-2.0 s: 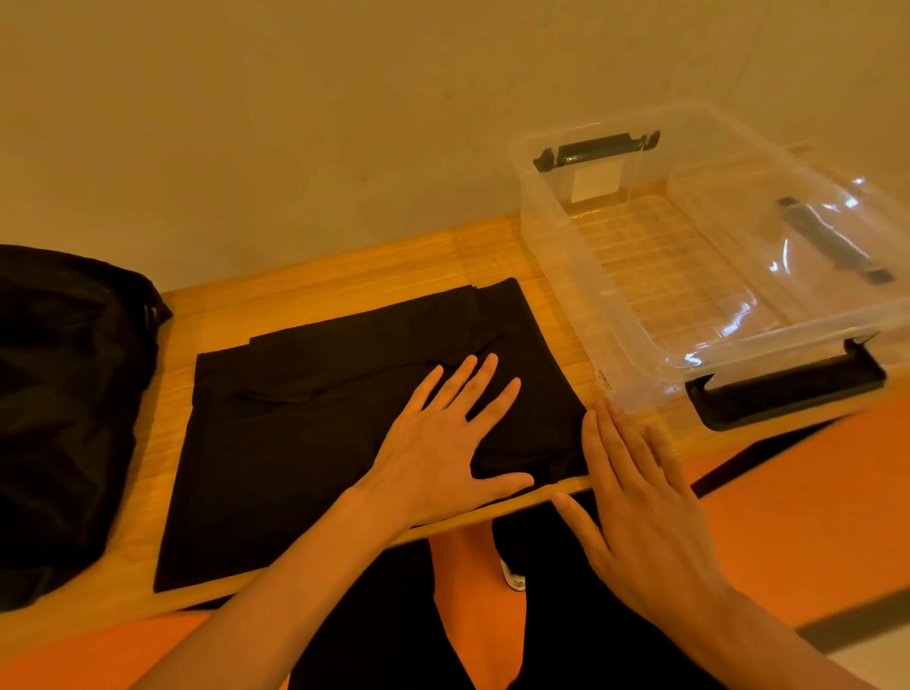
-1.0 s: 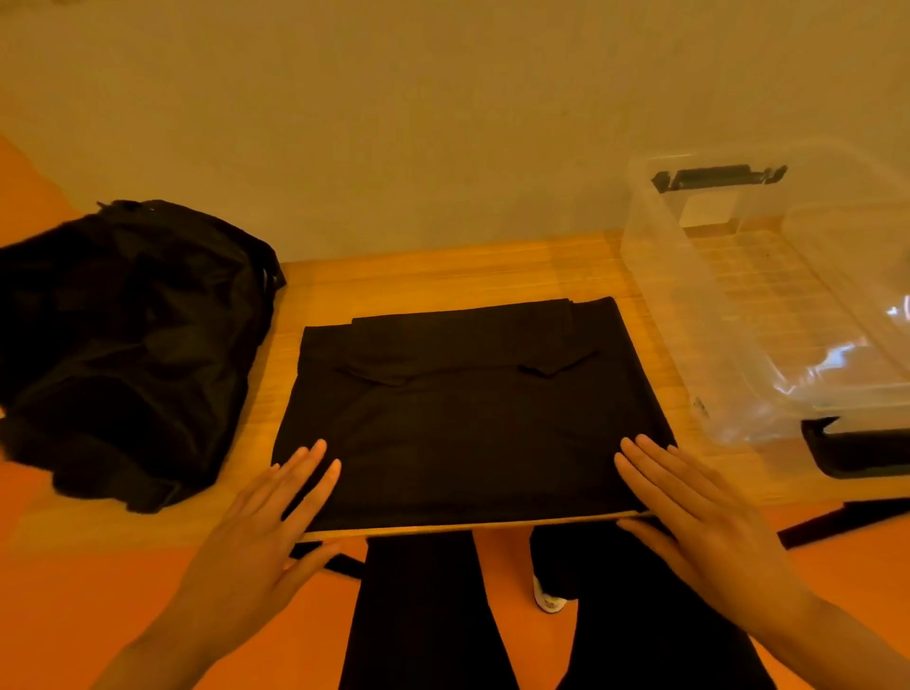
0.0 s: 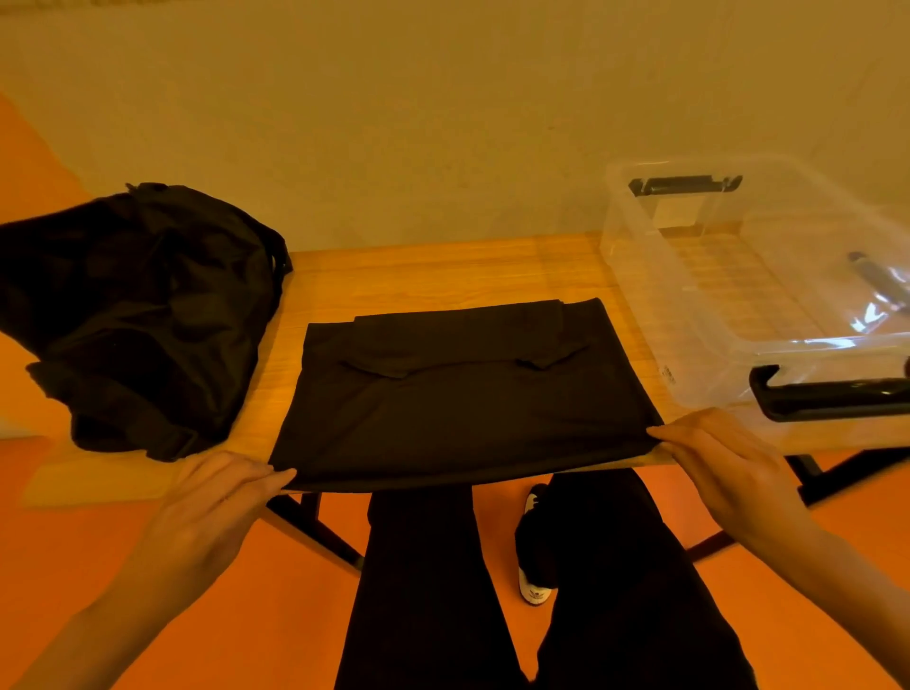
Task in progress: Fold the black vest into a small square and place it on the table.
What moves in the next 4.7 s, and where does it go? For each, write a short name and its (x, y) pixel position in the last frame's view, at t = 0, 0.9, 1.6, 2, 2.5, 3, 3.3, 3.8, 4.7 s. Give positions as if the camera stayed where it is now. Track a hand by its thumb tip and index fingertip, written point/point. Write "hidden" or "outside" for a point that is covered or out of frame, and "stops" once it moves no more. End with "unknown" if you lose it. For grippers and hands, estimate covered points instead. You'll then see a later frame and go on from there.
black vest: (462, 394) (451, 357) (452, 349) (464, 344) (449, 350) (436, 355) stops
left hand: (262, 497)/(291, 468) (295, 314)/(301, 312) (316, 304)/(310, 311) (363, 304)/(349, 292) (558, 341)/(549, 296) (535, 354)/(526, 308) (546, 356)/(534, 302) (547, 349)/(539, 303) (527, 364)/(501, 308)
right hand: (661, 443)/(650, 426) (610, 300)/(605, 306) (597, 282)/(596, 283) (609, 318)/(608, 288) (591, 309)/(603, 306) (596, 315)/(596, 325) (584, 303)/(592, 324) (593, 295)/(600, 315) (615, 363)/(629, 380)

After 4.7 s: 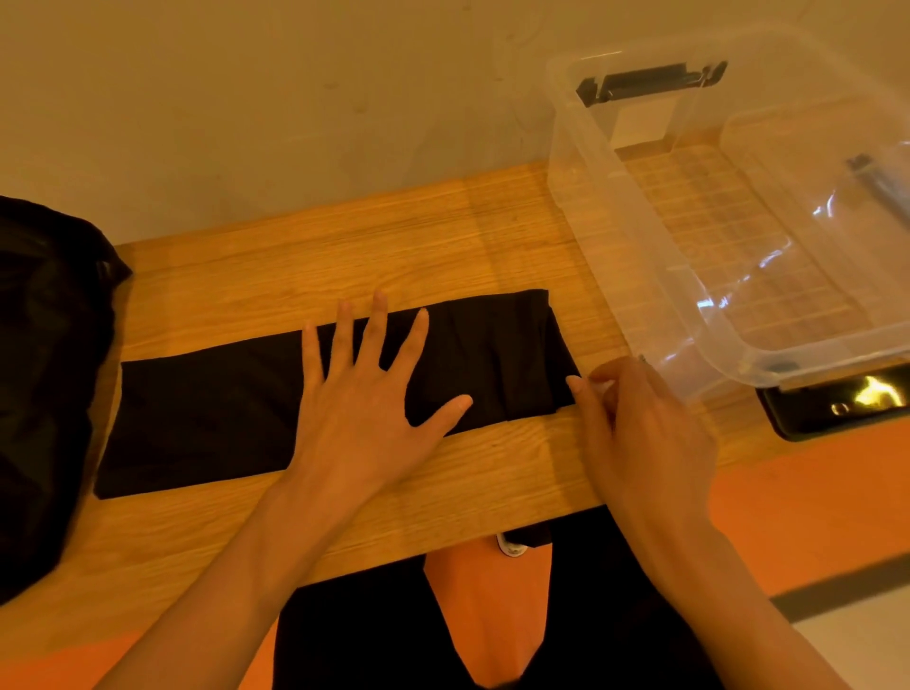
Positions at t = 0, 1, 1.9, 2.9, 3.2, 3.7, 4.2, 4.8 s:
black vest: (338, 390) (344, 392) (335, 391) (361, 385) (357, 384) (367, 385) (369, 385) (380, 381)
left hand: (463, 390)/(422, 304) (471, 405)/(424, 315) (507, 408)/(456, 312) (268, 401)/(225, 338) (273, 384)/(221, 311) (267, 416)/(205, 338) (274, 387)/(206, 338) (320, 299)/(256, 254)
right hand: (580, 373)/(599, 386) (584, 394)/(595, 409) (560, 288)/(575, 310) (488, 339)/(513, 283) (405, 342)/(437, 277) (417, 350)/(440, 288) (461, 351)/(482, 285) (448, 460)/(421, 370)

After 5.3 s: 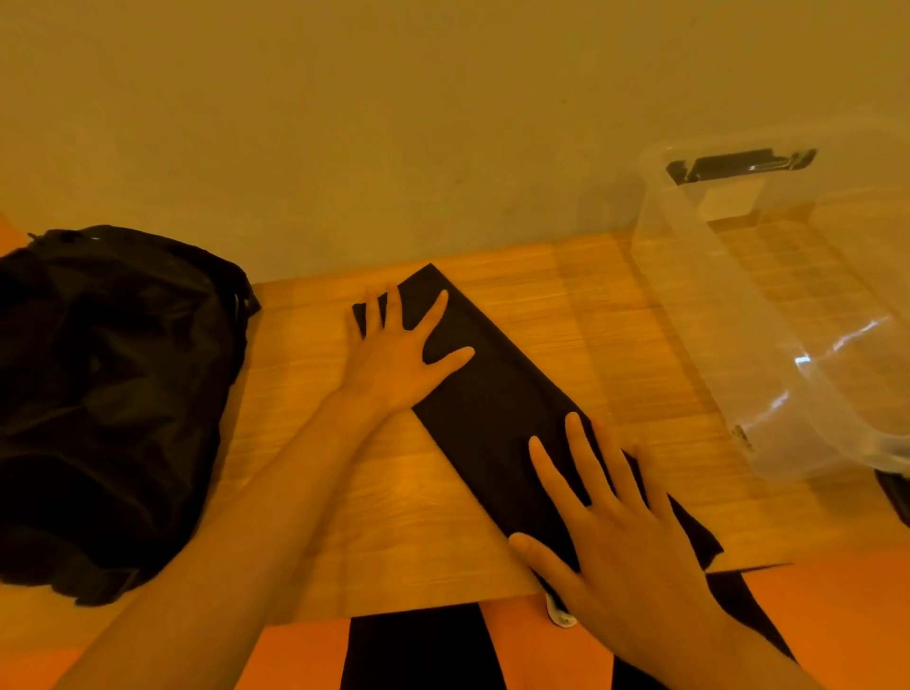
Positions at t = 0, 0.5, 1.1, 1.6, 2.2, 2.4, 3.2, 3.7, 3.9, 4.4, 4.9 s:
black vest: (491, 413) (514, 399) (511, 395) (509, 408) (510, 428) (509, 433) (505, 384) (501, 364) stops
left hand: (470, 344)/(439, 287) (522, 347)/(503, 285) (505, 353)/(508, 284) (437, 628)/(495, 529) (455, 597)/(490, 566) (466, 603)/(490, 582) (458, 396)/(454, 439) (446, 358)/(443, 403) (469, 367)/(449, 374) (453, 379)/(436, 367) (454, 363)/(442, 358)
right hand: (510, 526)/(538, 449) (507, 559)/(460, 464) (482, 562)/(449, 455) (603, 597)/(549, 541) (593, 604)/(569, 565) (599, 605)/(573, 565) (555, 407)/(549, 416) (542, 369)/(554, 391) (547, 369)/(560, 381) (548, 367)/(556, 370) (550, 358)/(559, 366)

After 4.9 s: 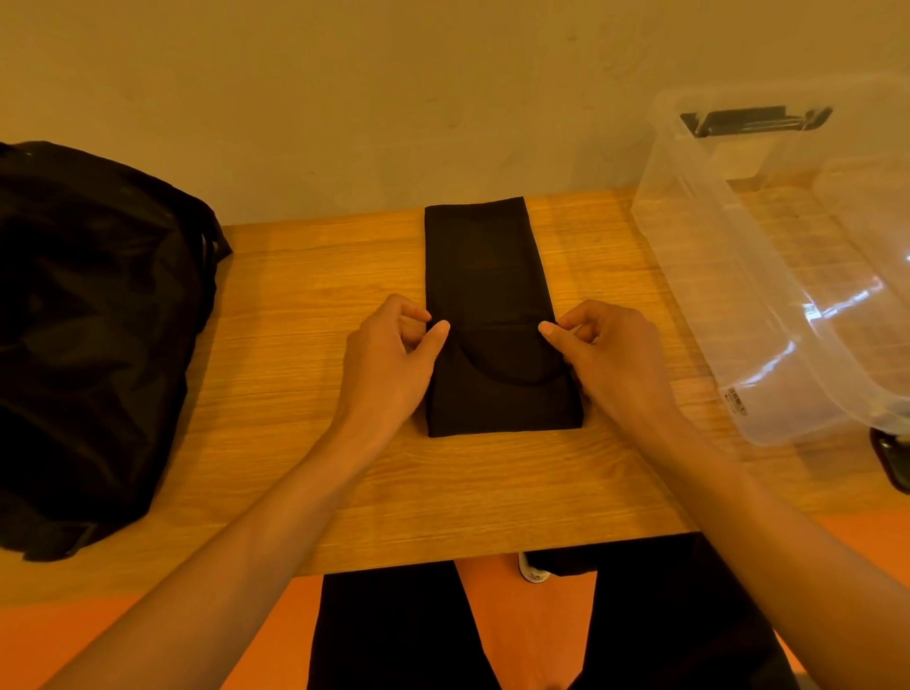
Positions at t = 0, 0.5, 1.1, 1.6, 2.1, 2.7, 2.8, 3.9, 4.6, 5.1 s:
black vest: (493, 317) (494, 321) (493, 320) (490, 315) (489, 311) (494, 319) (495, 323) (495, 325) (497, 338) (498, 339)
left hand: (444, 318)/(431, 313) (445, 359)/(424, 351) (455, 330)/(447, 316) (445, 311)/(435, 299) (490, 371)/(469, 308) (438, 211)/(422, 205) (446, 212)/(426, 201) (452, 214)/(443, 192) (446, 279)/(457, 244) (433, 297)/(459, 275)
right hand: (545, 317)/(553, 325) (556, 344)/(573, 333) (531, 328)/(543, 318) (520, 307)/(535, 299) (504, 359)/(519, 304) (508, 218)/(530, 214) (500, 211)/(528, 213) (497, 205)/(515, 194) (525, 264)/(522, 250) (538, 297)/(517, 284)

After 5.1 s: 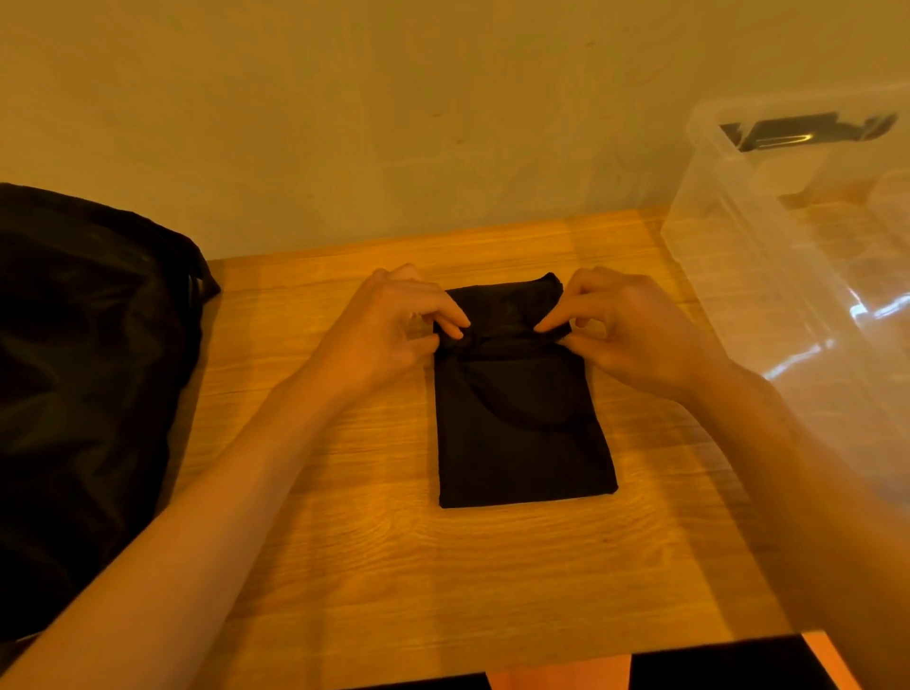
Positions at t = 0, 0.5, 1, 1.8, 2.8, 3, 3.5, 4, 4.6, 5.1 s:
black vest: (516, 388) (516, 391) (515, 390) (515, 392) (513, 395) (515, 395) (514, 402) (528, 493) (511, 436) (515, 439)
left hand: (441, 341)/(471, 318) (487, 293)/(480, 247) (467, 289)/(471, 252) (495, 364)/(483, 299) (468, 518)/(488, 463) (465, 503)/(470, 470) (463, 509)/(472, 494) (459, 538)/(472, 525) (421, 382)/(433, 382) (524, 436)/(498, 353)
right hand: (560, 339)/(536, 325) (532, 287)/(514, 274) (549, 279)/(559, 241) (511, 338)/(516, 281) (573, 500)/(555, 458) (589, 495)/(566, 459) (607, 494)/(583, 467) (625, 494)/(600, 489) (543, 347)/(545, 341) (511, 430)/(499, 360)

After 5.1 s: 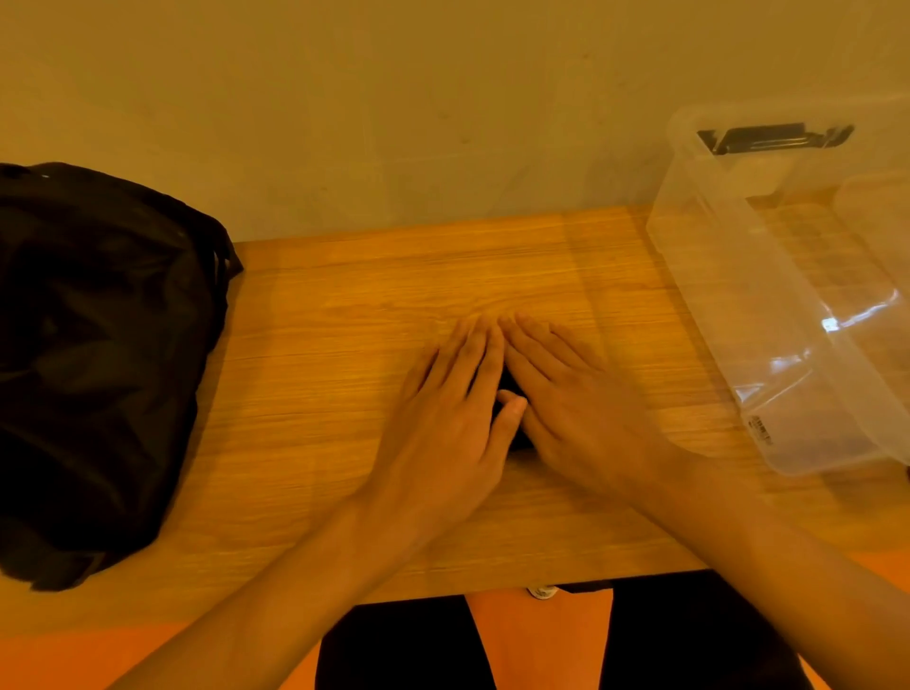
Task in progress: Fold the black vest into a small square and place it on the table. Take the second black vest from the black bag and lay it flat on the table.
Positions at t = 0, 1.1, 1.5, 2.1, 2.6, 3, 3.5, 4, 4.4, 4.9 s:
black vest: (509, 397) (499, 397) (498, 409) (569, 285) (605, 269) (613, 266) (619, 260) (610, 253) (610, 253) hidden
left hand: (517, 390)/(496, 322) (478, 386)/(447, 355) (478, 396)/(460, 361) (594, 228)/(584, 209) (609, 190)/(612, 181) (617, 252)/(643, 220) (593, 243)/(614, 207) (270, 257)/(283, 208) outside outside
right hand: (506, 390)/(496, 332) (516, 348)/(543, 330) (526, 366)/(547, 341) (620, 278)/(680, 243) (574, 333)/(635, 285) (591, 292)/(636, 259) (577, 284)/(627, 237) (420, 260)/(475, 205) (55, 290)/(125, 230) outside

